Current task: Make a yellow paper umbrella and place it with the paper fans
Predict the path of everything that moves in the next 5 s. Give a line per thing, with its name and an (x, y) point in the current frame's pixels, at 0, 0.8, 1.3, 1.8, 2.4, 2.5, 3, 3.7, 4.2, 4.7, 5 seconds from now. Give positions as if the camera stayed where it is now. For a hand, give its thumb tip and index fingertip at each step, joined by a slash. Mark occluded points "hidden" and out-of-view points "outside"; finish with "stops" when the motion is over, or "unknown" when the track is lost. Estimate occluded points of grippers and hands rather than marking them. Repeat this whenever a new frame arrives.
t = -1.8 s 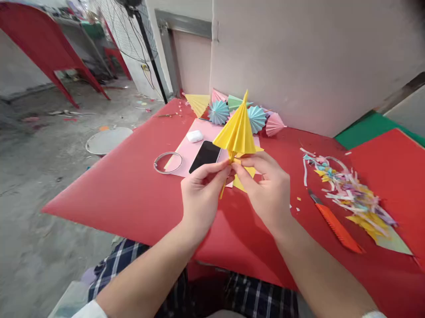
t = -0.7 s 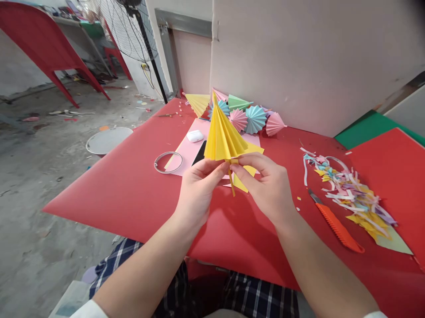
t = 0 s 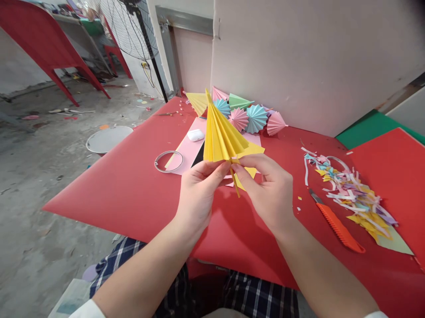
yellow paper umbrella: (222, 140) (222, 139) (224, 140) (222, 141) (214, 137) (208, 136) (213, 133) stops
left hand: (229, 164)/(231, 162) (228, 164)/(229, 163) (230, 165)/(231, 165) (230, 165)/(230, 165) (227, 162)/(228, 158) (224, 159)/(224, 159) (222, 160)/(225, 160) (224, 162)/(230, 166) (220, 159)/(220, 160) (222, 161)/(229, 164) (220, 160)/(226, 167)
right hand: (239, 166)/(233, 165) (239, 168)/(230, 167) (241, 168)/(231, 166) (240, 171)/(231, 169) (233, 173)/(227, 162) (229, 173)/(225, 164) (228, 172)/(222, 175) (228, 177)/(226, 186) (228, 176)/(221, 181) (228, 179)/(217, 183) (228, 179)/(216, 189)

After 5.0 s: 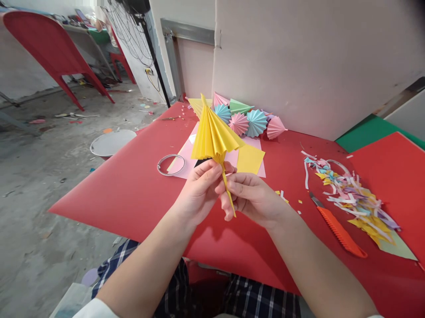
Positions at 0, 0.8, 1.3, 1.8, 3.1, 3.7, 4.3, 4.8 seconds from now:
yellow paper umbrella: (214, 138) (215, 136) (215, 137) (211, 138) (247, 168) (253, 169) (262, 163) (264, 161)
left hand: (221, 165)/(227, 171) (219, 162)/(223, 166) (218, 163)/(222, 169) (218, 165)/(229, 164) (248, 188)/(251, 189) (253, 185)/(251, 195) (259, 191)/(260, 195) (254, 185)/(260, 193)
right hand: (229, 182)/(218, 192) (225, 180)/(216, 185) (225, 182)/(217, 188) (224, 180)/(215, 186) (254, 163)/(243, 152) (252, 160)/(246, 156) (267, 149)/(262, 150) (271, 148)/(261, 146)

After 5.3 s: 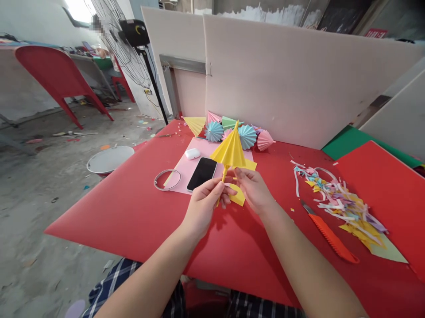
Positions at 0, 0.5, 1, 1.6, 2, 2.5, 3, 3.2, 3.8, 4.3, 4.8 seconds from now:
yellow paper umbrella: (230, 153) (234, 156) (238, 155) (248, 156) (242, 153) (240, 153) (240, 153) (239, 154) (240, 155) (243, 156) (244, 157)
left hand: (225, 182)/(231, 178) (230, 186)/(234, 185) (232, 186)/(237, 187) (238, 191)/(242, 193) (236, 189)/(238, 190) (233, 187)/(236, 186) (235, 190)/(236, 188) (234, 189)/(234, 187) (234, 189)/(237, 188) (238, 192)/(240, 188) (238, 192)/(239, 189)
right hand: (235, 168)/(227, 173) (229, 175)/(225, 176) (231, 173)/(228, 175) (241, 166)/(240, 166) (242, 165)/(237, 168) (237, 170)/(236, 171) (237, 170)/(235, 171) (236, 169)/(234, 170) (241, 166)/(234, 165) (242, 165)/(239, 164) (240, 166)/(237, 167)

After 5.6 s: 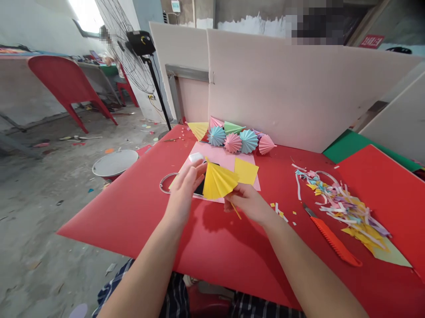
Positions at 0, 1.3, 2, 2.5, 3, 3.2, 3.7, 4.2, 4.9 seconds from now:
yellow paper umbrella: (219, 182) (227, 205) (250, 233) (245, 235) (245, 235) (244, 235) (244, 233) (244, 234) (263, 249)
orange utility knife: (331, 238) (331, 238) (331, 238) (331, 234) (297, 255) (291, 257) (279, 248) (281, 249) (333, 254)
left hand: (193, 166)/(202, 162) (230, 188)/(225, 188) (268, 234)/(268, 241) (272, 237)/(264, 236) (272, 235)/(266, 238) (273, 236)/(265, 237) (270, 233)/(264, 237) (271, 235)/(264, 237) (297, 252)/(286, 250)
right hand: (223, 194)/(220, 196) (274, 214)/(266, 210) (282, 230)/(275, 234) (331, 238)/(326, 222) (303, 265)/(290, 240) (296, 268)/(286, 240) (289, 275)/(279, 242) (288, 274)/(281, 241) (317, 255)/(316, 249)

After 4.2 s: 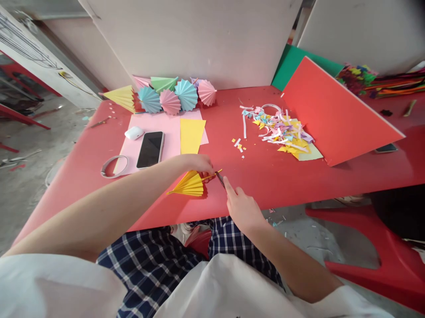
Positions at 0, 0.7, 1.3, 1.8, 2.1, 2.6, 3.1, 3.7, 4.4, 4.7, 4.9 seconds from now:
yellow paper umbrella: (190, 185) (193, 190) (190, 194) (188, 189) (188, 188) (188, 188) (189, 187) (190, 189) (191, 191) stops
orange utility knife: (223, 184) (244, 172) (241, 169) (232, 185) (231, 186) (226, 187) (222, 186) (222, 186) (223, 189) stops
left hand: (214, 176)/(211, 181) (223, 181)/(219, 183) (223, 179)/(220, 183) (215, 178)/(213, 181) (215, 177)/(213, 180) stops
right hand: (230, 198)/(225, 178) (233, 177)/(239, 173) (230, 175)/(236, 170) (236, 189)/(233, 174) (235, 191)/(230, 176) (231, 195)/(226, 176) (230, 197)/(224, 178) (229, 196)/(222, 177) (231, 197)/(222, 178) (232, 200)/(223, 179) (233, 201)/(223, 181)

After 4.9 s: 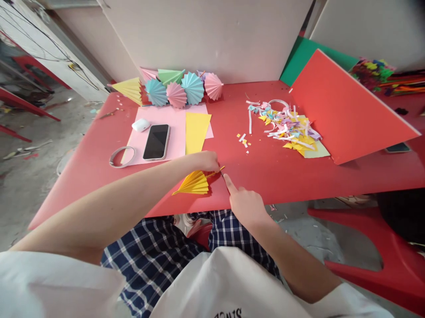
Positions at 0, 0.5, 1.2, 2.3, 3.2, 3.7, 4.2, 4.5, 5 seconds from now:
yellow paper umbrella: (195, 184) (212, 185) (203, 180) (210, 186) (210, 152) (235, 160) (219, 167) (214, 161) (212, 170)
orange utility knife: (227, 184) (246, 179) (285, 168) stops
left hand: (218, 174)/(214, 176) (218, 169)/(215, 173) (227, 169)/(224, 173) (238, 169)/(234, 170) (222, 179)/(230, 180) (198, 189)/(208, 175) (234, 165)/(230, 153) (223, 163)/(222, 163) (224, 171)/(218, 171)
right hand: (236, 195)/(227, 175) (249, 186)/(243, 167) (247, 170)/(243, 157) (249, 171)/(246, 172) (240, 167)/(232, 180) (225, 181)/(222, 189) (214, 187)/(215, 192) (229, 188)/(224, 188) (233, 171)/(229, 169)

